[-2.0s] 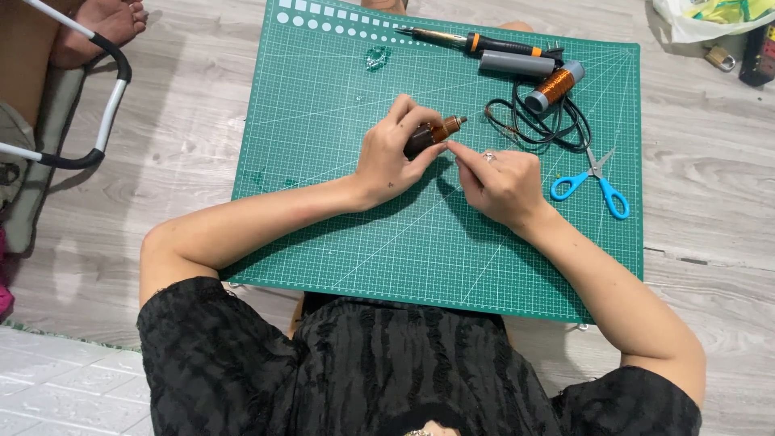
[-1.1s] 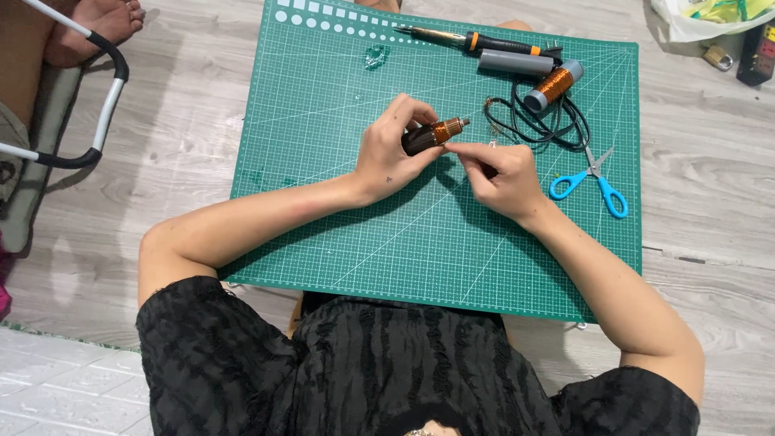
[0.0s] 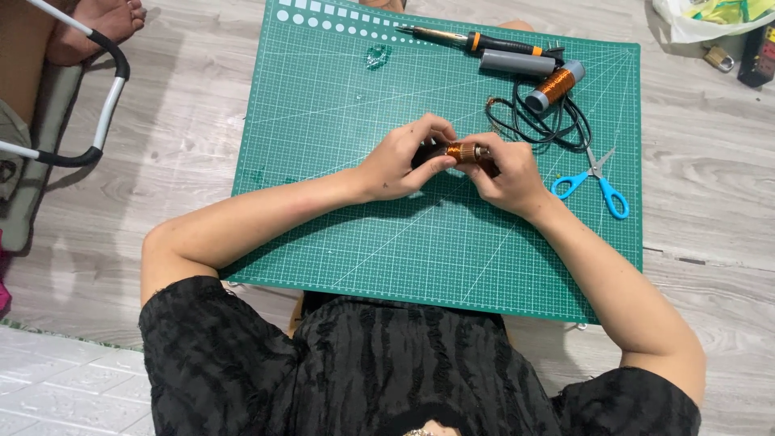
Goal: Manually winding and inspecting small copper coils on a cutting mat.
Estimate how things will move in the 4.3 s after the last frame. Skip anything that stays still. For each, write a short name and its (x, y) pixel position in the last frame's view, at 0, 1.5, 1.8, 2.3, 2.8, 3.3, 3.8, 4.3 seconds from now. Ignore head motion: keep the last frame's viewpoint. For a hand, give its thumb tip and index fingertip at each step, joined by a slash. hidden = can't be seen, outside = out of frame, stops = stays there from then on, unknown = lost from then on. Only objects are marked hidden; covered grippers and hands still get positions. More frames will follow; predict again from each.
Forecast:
dark motor armature with copper windings: (453, 153) (454, 145) (457, 167) (460, 167) (447, 141) (442, 124) (441, 134) (438, 134)
left hand: (453, 158)/(453, 138) (451, 160)/(458, 128) (457, 181)/(462, 152) (458, 180)/(464, 152) (451, 156)/(448, 128) (447, 137)/(439, 115) (451, 144)/(438, 130) (453, 145)/(439, 133)
right hand: (457, 160)/(460, 140) (471, 142)/(455, 119) (471, 128)/(464, 123) (475, 130)/(476, 130) (462, 142)/(467, 143) (461, 143)/(462, 145) (460, 142)/(465, 149) (472, 129)/(476, 131)

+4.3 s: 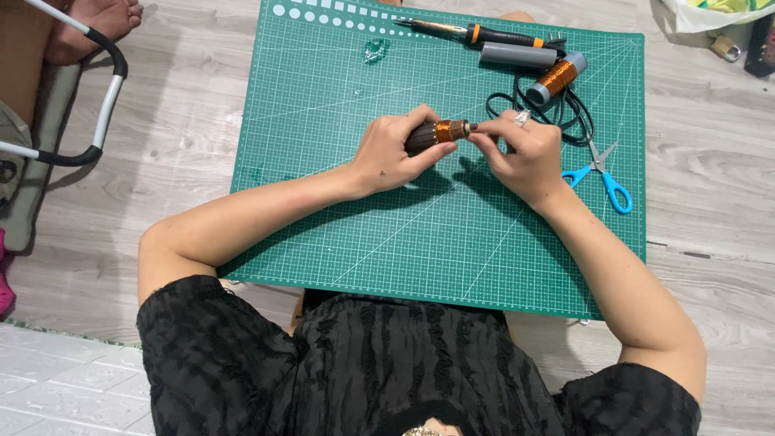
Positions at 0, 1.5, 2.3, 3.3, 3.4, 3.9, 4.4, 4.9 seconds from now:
dark motor armature with copper windings: (437, 133) (442, 132) (450, 155) (440, 127) (439, 123) (438, 124) (448, 158) (449, 163)
thin tangled copper wire: hidden (549, 161) hidden (548, 140) (539, 138) hidden hidden hidden
left hand: (452, 145)/(437, 132) (456, 144)/(440, 134) (449, 166)/(444, 139) (448, 144)/(434, 140) (445, 138)/(434, 140) (446, 130)/(433, 136) (448, 171)/(445, 150) (446, 173)/(446, 148)
right hand: (471, 128)/(475, 130) (469, 152)/(465, 166) (459, 141)/(460, 137) (463, 144)/(455, 141) (463, 146)/(452, 139) (468, 142)/(462, 145) (463, 131)/(462, 133) (463, 135)/(470, 136)

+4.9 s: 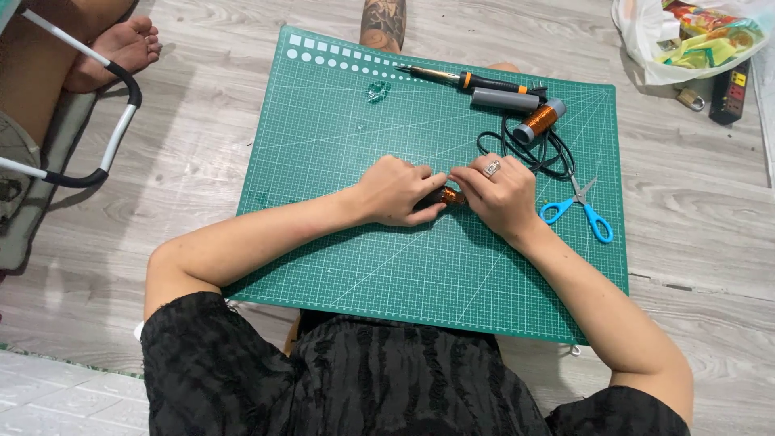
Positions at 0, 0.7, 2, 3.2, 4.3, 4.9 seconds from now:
dark motor armature with copper windings: (441, 195) (438, 165) (420, 130) (416, 120) stops
thin tangled copper wire: hidden hidden (455, 180) (469, 156) (468, 168) (473, 163)
left hand: (438, 204)/(437, 181) (440, 177)/(429, 160) (422, 129)/(423, 150) (414, 119)/(419, 141) stops
right hand: (453, 169)/(460, 170) (453, 176)/(455, 181) (458, 170)/(451, 169) (467, 160)/(473, 155) (466, 164)/(464, 130) (471, 164)/(460, 146)

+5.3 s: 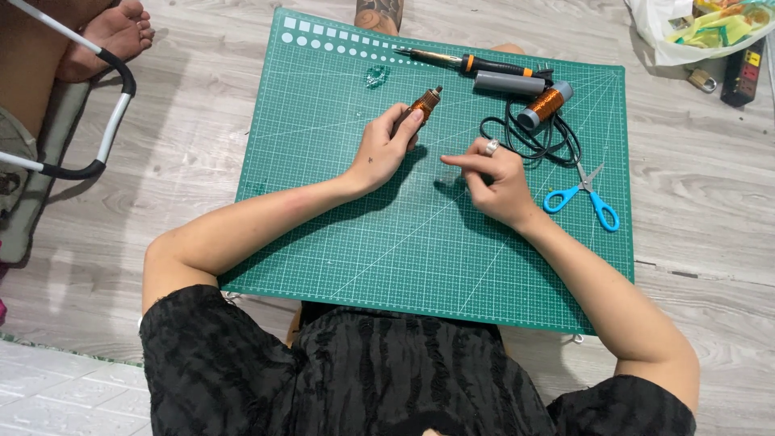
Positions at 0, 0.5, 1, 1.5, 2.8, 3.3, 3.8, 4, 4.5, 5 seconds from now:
dark motor armature with copper windings: (420, 110) (422, 113) (425, 115) (424, 115) (412, 106) (417, 126) (417, 130) (420, 134) (419, 133) (409, 123)
thin tangled copper wire: (460, 178) (467, 174) (458, 181) (465, 180) (476, 168) (453, 175) (456, 177) (453, 175) (451, 171) (451, 160)
left hand: (419, 109)/(420, 133) (421, 113)/(421, 137) (423, 115)/(424, 137) (422, 115)/(423, 137) (408, 99)/(418, 121) (449, 159)/(427, 150) (446, 178)/(428, 155) (447, 179)/(428, 156) (448, 178)/(428, 155) (445, 162)/(424, 143)
right hand: (466, 160)/(442, 158) (488, 153)/(471, 141) (477, 173)/(456, 163) (465, 176)/(463, 171) (473, 152)/(475, 152) (454, 176)/(453, 172) (452, 178)/(448, 169) (456, 177)/(449, 171) (465, 164)/(453, 166) (478, 151)/(464, 152)

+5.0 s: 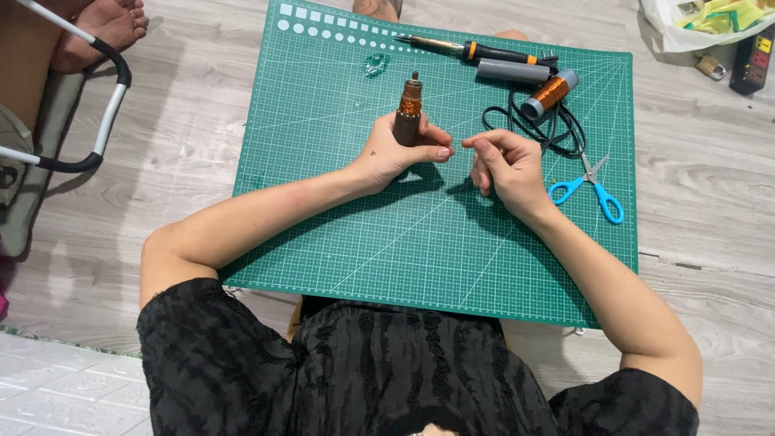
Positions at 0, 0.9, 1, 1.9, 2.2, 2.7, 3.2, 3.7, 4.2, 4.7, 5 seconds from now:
dark motor armature with copper windings: (409, 111) (410, 121) (407, 115) (384, 98) (379, 96) (381, 95) (389, 96) (409, 111) stops
thin tangled copper wire: (453, 150) (439, 155) (431, 153) (424, 133) (427, 126) (431, 126) (431, 134) (440, 146) (462, 152) (451, 157) (495, 159)
left hand: (447, 152)/(425, 133) (449, 146)/(428, 142) (443, 132)/(424, 132) (426, 109)/(403, 115) (420, 106)/(400, 111) (420, 104)/(401, 112) (431, 114)/(407, 112) (443, 158)/(421, 131) (444, 164)/(429, 136) stops
right hand: (480, 141)/(466, 141) (474, 147)/(454, 143) (472, 149)/(453, 144) (466, 152)/(452, 156) (472, 143)/(459, 148) (481, 137)/(464, 139) (482, 134)/(465, 140) (492, 129)/(475, 131) (516, 120)/(497, 118) (501, 129)/(484, 128) (460, 154)/(460, 133)

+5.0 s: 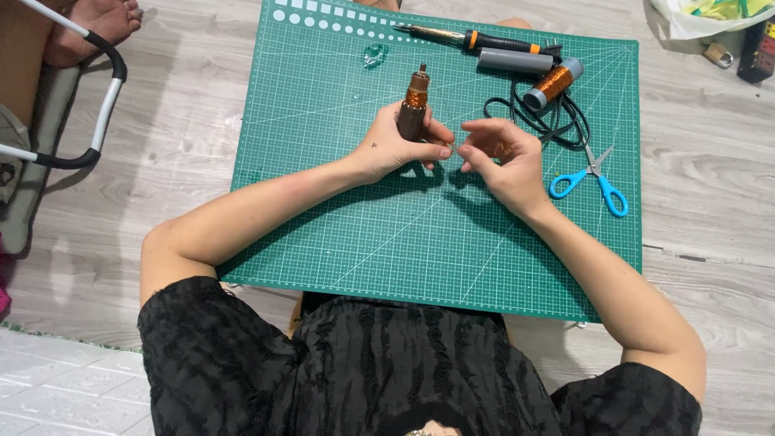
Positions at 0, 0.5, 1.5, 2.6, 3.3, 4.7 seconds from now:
thin tangled copper wire: (499, 150) (498, 145) (539, 130) (526, 149) (513, 167) (448, 148)
left hand: (446, 154)/(429, 125) (452, 161)/(436, 128) (433, 136)/(428, 126) (452, 151)/(430, 127) (448, 144)/(427, 121) (444, 129)/(432, 125)
right hand: (462, 145)/(463, 122) (454, 148)/(461, 140) (488, 124)/(494, 108) (467, 138)/(473, 128) (465, 139)/(466, 137) (454, 148)/(457, 146)

